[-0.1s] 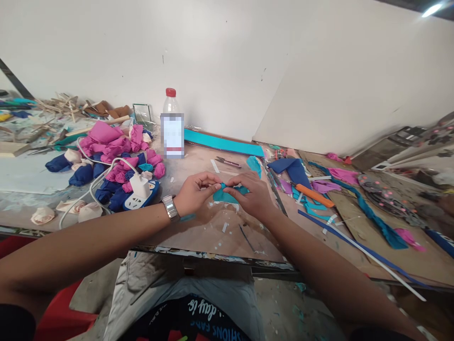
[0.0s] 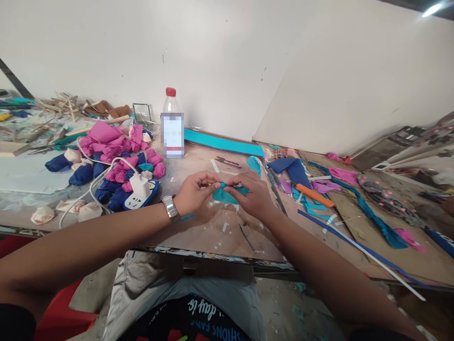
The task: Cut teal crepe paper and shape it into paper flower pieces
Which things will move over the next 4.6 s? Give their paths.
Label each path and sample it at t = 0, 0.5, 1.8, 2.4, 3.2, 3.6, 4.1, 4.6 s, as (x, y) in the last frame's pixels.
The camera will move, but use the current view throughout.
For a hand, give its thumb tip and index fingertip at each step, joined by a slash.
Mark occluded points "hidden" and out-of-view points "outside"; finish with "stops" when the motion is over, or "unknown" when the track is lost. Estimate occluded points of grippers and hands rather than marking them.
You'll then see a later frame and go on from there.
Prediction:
left hand: (223, 185)/(221, 184) (225, 188)/(224, 186) (224, 186)/(225, 184) (225, 188)/(232, 185) (225, 194)/(228, 189) (222, 194)/(226, 189) (224, 186)/(220, 178) (224, 188)/(219, 179)
right hand: (224, 188)/(228, 187) (224, 188)/(228, 188) (224, 189)/(225, 189) (223, 189)/(228, 188) (229, 184)/(228, 182) (229, 184)/(229, 182) (231, 181)/(232, 179) (231, 180)/(235, 179)

